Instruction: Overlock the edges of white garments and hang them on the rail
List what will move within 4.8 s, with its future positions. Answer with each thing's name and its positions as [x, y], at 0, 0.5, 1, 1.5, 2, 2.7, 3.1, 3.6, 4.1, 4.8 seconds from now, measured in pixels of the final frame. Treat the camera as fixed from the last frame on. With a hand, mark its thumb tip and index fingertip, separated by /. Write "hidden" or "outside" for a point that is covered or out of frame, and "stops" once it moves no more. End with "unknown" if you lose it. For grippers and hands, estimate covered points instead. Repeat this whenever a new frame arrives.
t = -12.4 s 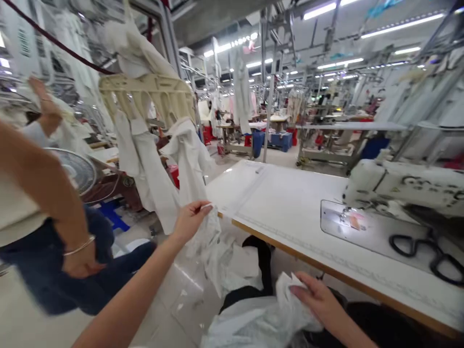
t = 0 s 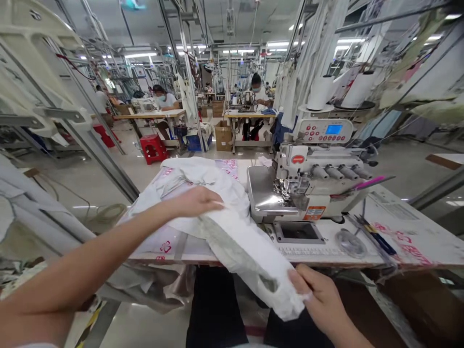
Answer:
white trousers with elastic waistband: [210, 208] [216, 204] [213, 210] [222, 209] [238, 210] [245, 206] [245, 205] [242, 207] [235, 241] [233, 235]
left hand: [211, 204]/[212, 208] [241, 223]/[245, 228] [224, 217]/[222, 221] [263, 178]/[261, 183] [276, 182]/[276, 180] [277, 178]/[279, 175] [284, 193]/[285, 192] [288, 237]/[283, 239] outside [264, 239]/[249, 219]
right hand: [296, 285]/[314, 305] [261, 249]/[261, 240] [265, 253]/[275, 264] [262, 233]/[260, 237] [294, 243]/[291, 250] [292, 229]/[290, 237] [290, 222]/[289, 229] [292, 213]/[290, 220] outside outside

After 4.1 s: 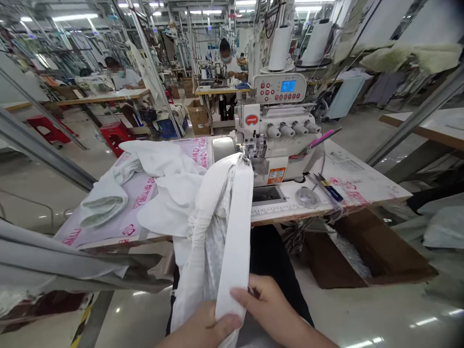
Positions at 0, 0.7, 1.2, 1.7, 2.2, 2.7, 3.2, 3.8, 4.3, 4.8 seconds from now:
white trousers with elastic waistband: [192, 213] [188, 207] [193, 196] [195, 187] [196, 176] [187, 179] [192, 206] [188, 205] [190, 196] [193, 186]
left hand: [241, 318]/[248, 322] [222, 207]/[209, 190] [191, 182]/[192, 180] [195, 163]/[198, 165] [196, 135]/[199, 138] [239, 213]/[234, 223] [245, 319]/[240, 330] [232, 217]/[239, 212] [197, 188]/[200, 199] [202, 154]/[202, 160]
right hand: [232, 293]/[239, 307] [241, 292]/[235, 294] unknown

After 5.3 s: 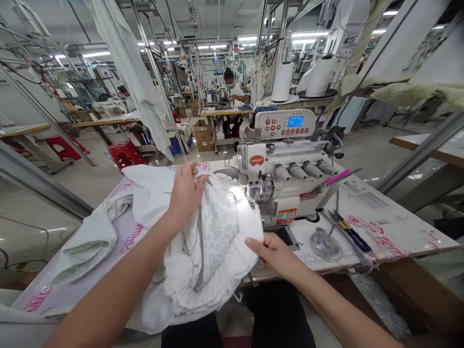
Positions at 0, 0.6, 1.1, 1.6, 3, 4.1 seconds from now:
white trousers with elastic waistband: [185, 232] [165, 242] [175, 256] [193, 252] [197, 233] [189, 248]
left hand: [208, 179]/[202, 173] [235, 259]/[235, 258] outside outside [213, 215]/[211, 204] [238, 289]/[235, 296]
right hand: [248, 242]/[260, 258] [249, 241]/[260, 254] [247, 285]/[256, 306] [249, 340]/outside [251, 243]/[248, 253] [239, 318]/[245, 337]

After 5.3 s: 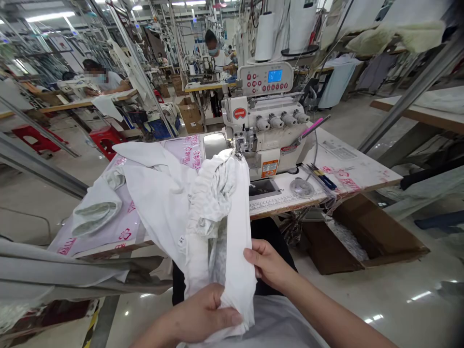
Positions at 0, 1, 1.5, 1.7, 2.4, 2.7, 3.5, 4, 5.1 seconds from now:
white trousers with elastic waistband: [192, 213] [196, 207] [188, 200] [188, 197] [188, 182] [182, 177] [187, 196] [186, 192] [182, 170]
left hand: [242, 320]/[233, 328] [241, 315]/[235, 323] [212, 200]/[208, 199] [202, 192]/[202, 199] [192, 141]/[197, 140] [215, 167]/[217, 167] [250, 264]/[247, 280] [203, 194]/[205, 192] unknown
right hand: [246, 258]/[246, 270] [236, 263]/[245, 278] [237, 276]/[251, 281] [234, 275]/[247, 282] [237, 211]/[242, 222] [235, 186]/[238, 196] [238, 231]/[244, 246] [236, 229]/[240, 247] [244, 142]/[247, 149]

